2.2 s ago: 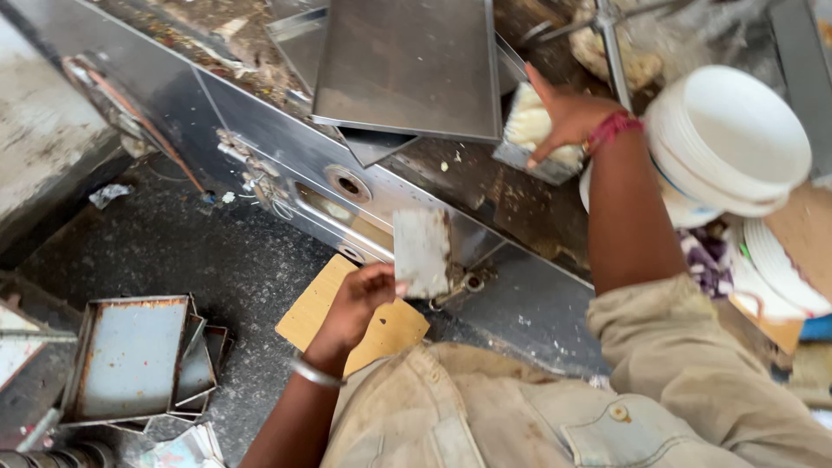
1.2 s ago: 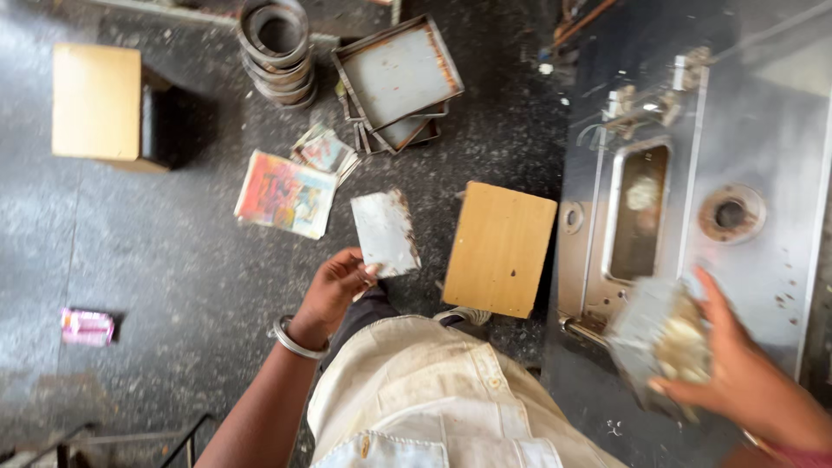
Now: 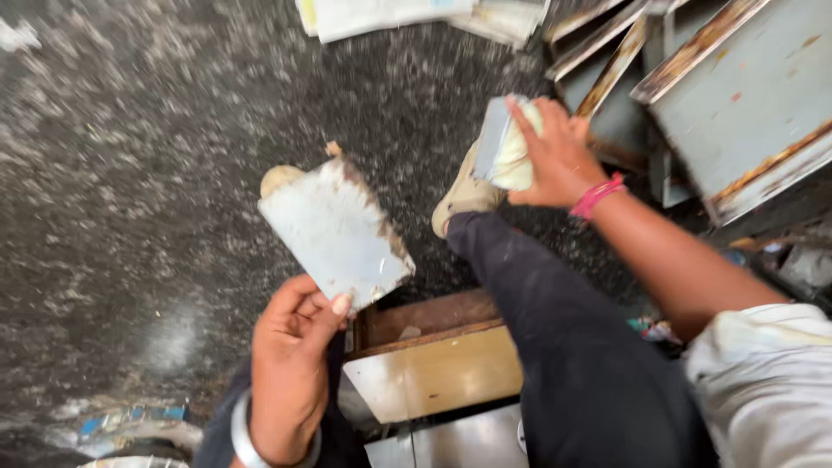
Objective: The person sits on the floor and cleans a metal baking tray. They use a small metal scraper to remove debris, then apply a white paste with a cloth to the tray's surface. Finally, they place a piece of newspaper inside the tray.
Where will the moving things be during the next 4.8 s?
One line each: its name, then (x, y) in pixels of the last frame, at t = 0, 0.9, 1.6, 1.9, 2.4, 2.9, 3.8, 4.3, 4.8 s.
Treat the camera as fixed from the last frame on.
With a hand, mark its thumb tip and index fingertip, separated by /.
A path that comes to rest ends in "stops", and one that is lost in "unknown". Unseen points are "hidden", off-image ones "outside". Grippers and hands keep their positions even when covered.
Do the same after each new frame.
small flat metal scraper: (337, 235) (251, 221) (199, 200) (254, 194) (273, 288) (246, 128) outside outside outside
small square tub of white paste: (510, 143) (386, 98) (417, 241) stops
rectangular metal baking tray: (754, 104) (754, 104) (754, 104) (754, 104) (754, 104) (754, 104) (754, 104) (583, 57) (412, 61)
left hand: (344, 303)/(340, 283) (228, 247)/(222, 224) (241, 264)/(235, 246) (275, 256)/(274, 247) (300, 338)/(298, 321) (254, 192)/(255, 182) outside (495, 56)/(480, 67) (291, 140)/(287, 142)
right hand: (513, 205)/(512, 104) (392, 111)/(397, 53) (382, 234)/(354, 186) (343, 227)/(334, 203) (380, 261)/(360, 230) (373, 172)/(355, 142) outside outside outside

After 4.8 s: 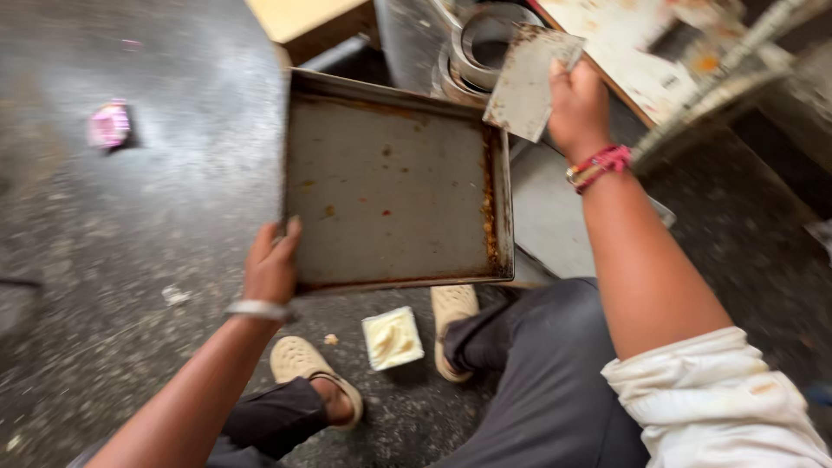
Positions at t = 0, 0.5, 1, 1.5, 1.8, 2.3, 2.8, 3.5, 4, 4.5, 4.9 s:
small flat metal scraper: (532, 83) (359, 132) (297, 189) (198, 269) (192, 277) (210, 257) (224, 221) (231, 197) (98, 233) (131, 249) (139, 319)
rectangular metal baking tray: (397, 185) (182, 299) (136, 325) (178, 350) (191, 342) (196, 337) (200, 337) (175, 361) (219, 361) (196, 383) (209, 373)
left hand: (293, 226)/(291, 230) (155, 327)/(134, 319) (130, 359)/(102, 343) (179, 385)/(101, 379) (191, 384)/(122, 378) (217, 376)/(145, 374) (230, 378)/(138, 377) (174, 400)/(100, 377) (114, 378)/(96, 298) (101, 356)/(104, 287) (45, 329)/(139, 279)
right hand: (556, 64)/(554, 76) (359, 113)/(356, 115) (292, 188)/(289, 168) (191, 258)/(191, 235) (185, 263)/(186, 240) (208, 250)/(214, 235) (203, 226)/(209, 223) (201, 210)/(198, 170) (126, 236)/(119, 208) (149, 261)/(147, 233) (147, 325)/(143, 286)

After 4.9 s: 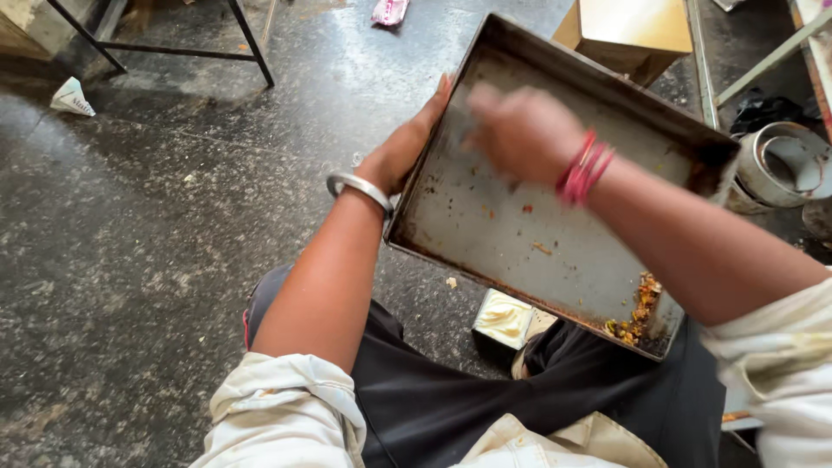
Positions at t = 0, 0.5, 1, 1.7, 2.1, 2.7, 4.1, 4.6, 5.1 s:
small flat metal scraper: (465, 124) (458, 123) (471, 255) (483, 250) (533, 271) (571, 281) (629, 189) (618, 203) (660, 225)
rectangular metal baking tray: (559, 189) (564, 181) (572, 173) (564, 175) (567, 176) (550, 170) (537, 169) (540, 161) (536, 157)
left hand: (438, 78)/(478, 99) (439, 90)/(470, 110) (430, 71)/(465, 66) (426, 78)/(463, 82) (431, 81)/(466, 73) (426, 75)/(459, 85) (455, 93)/(462, 52) (458, 88)/(466, 43) (447, 96)/(450, 50)
right hand: (468, 131)/(492, 104) (456, 154)/(477, 129) (512, 235)/(482, 232) (515, 249)/(506, 237) (552, 259)/(514, 246) (587, 279)/(575, 274) (659, 199)/(614, 181) (666, 208)/(625, 202) (682, 227)/(643, 234)

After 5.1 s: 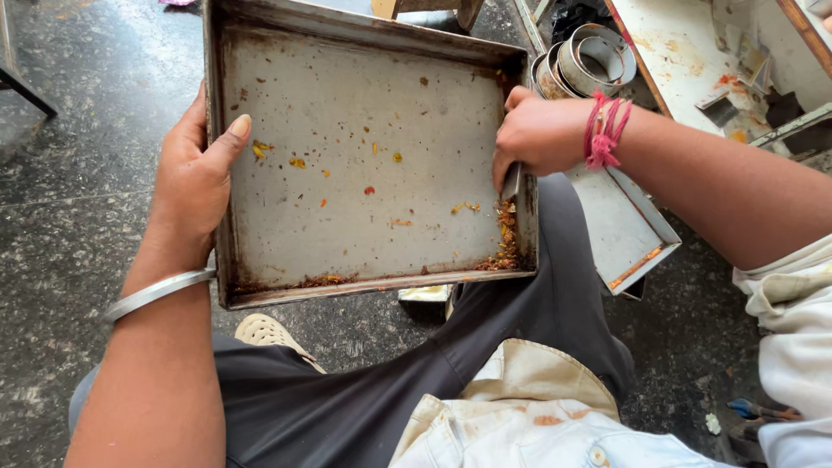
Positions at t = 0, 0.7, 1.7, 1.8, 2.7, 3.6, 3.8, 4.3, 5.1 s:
small flat metal scraper: (510, 182) (472, 210) (478, 126) (460, 154) (477, 201) (419, 74) (282, 195) (278, 274) (372, 118)
rectangular metal baking tray: (370, 156) (370, 156) (375, 150) (368, 153) (377, 155) (372, 169) (371, 168) (360, 170) (265, 197)
left hand: (245, 121)/(232, 69) (236, 116)/(230, 67) (244, 99)/(249, 61) (243, 97)/(246, 57) (238, 99)/(248, 90) (219, 111)/(236, 112) (181, 100)/(241, 107) (186, 124)/(225, 119) (243, 201)/(218, 186)
right hand: (527, 178)/(499, 195) (482, 213)/(471, 198) (492, 139)/(485, 118) (488, 159)/(472, 153) (483, 207)/(484, 182) (396, 81)/(396, 44) (317, 155)/(315, 130) (319, 251)/(302, 236) (371, 119)/(380, 100)

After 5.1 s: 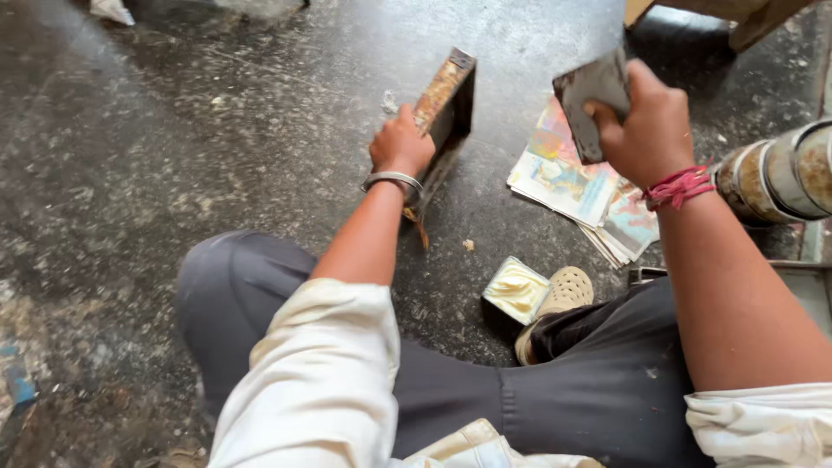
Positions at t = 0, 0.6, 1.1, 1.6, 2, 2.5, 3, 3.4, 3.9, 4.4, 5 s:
small flat metal scraper: (591, 104) (637, 93) (616, 86) (615, 90) (662, 66) (690, 74) (556, 57) (689, 109) (632, 82) (598, 127) (540, 100)
rectangular metal baking tray: (439, 137) (434, 80) (408, 97) outside (561, 134) (556, 133) (558, 130) (505, 114) (496, 151) (428, 109) (430, 145)
left hand: (421, 132)/(407, 110) (403, 101)/(414, 80) (389, 145)/(378, 104) (303, 48)/(284, 17) (466, 155)/(472, 124) (477, 163)/(480, 127) (497, 163)/(494, 117) (415, 135)/(421, 92) (420, 137)/(446, 98) (311, 57)/(321, 42) (378, 91)/(389, 75)
right hand: (590, 105)/(611, 90) (635, 81)/(658, 58) (615, 83)/(639, 62) (614, 76)/(633, 58) (675, 43)/(705, 38) (695, 53)/(724, 52) (568, 51)/(604, 7) (686, 91)/(690, 82) (631, 70)/(635, 54) (597, 108)/(606, 94) (547, 75)/(550, 68)

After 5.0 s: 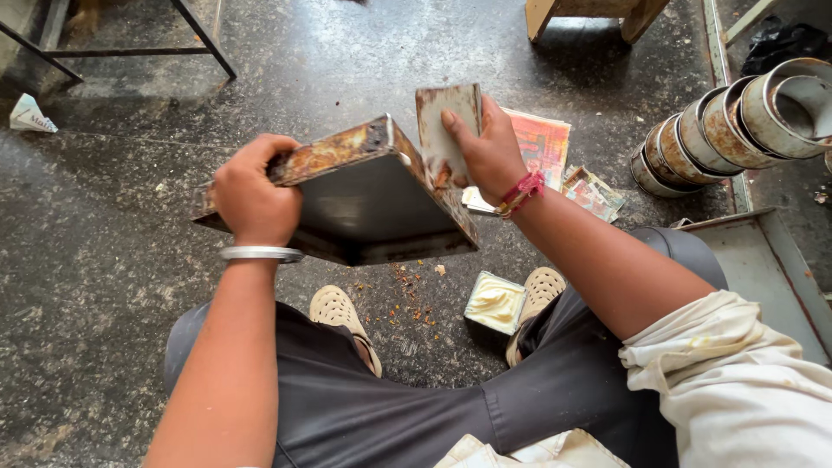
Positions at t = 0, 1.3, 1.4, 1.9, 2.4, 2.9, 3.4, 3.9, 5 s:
small flat metal scraper: (447, 134) (476, 127) (470, 124) (453, 142) (433, 126) (432, 122) (528, 94) (518, 89) (548, 115)
rectangular metal baking tray: (351, 198) (312, 179) (319, 175) (343, 203) (331, 191) (318, 199) (325, 170) (297, 148) (293, 117)
left hand: (289, 159)/(296, 143) (177, 159)/(178, 145) (203, 157)/(207, 140) (284, 155)/(285, 147) (274, 151)/(287, 130) (271, 153)/(280, 136) (292, 160)/(298, 142) (262, 178)/(254, 162) (238, 121)/(225, 125)
right hand: (446, 113)/(449, 104) (468, 108)/(478, 94) (462, 108)/(470, 96) (451, 126)/(459, 117) (433, 111)/(436, 111) (438, 96)/(456, 68) (533, 73)/(548, 45) (513, 77)/(529, 62) (549, 103)/(568, 85)

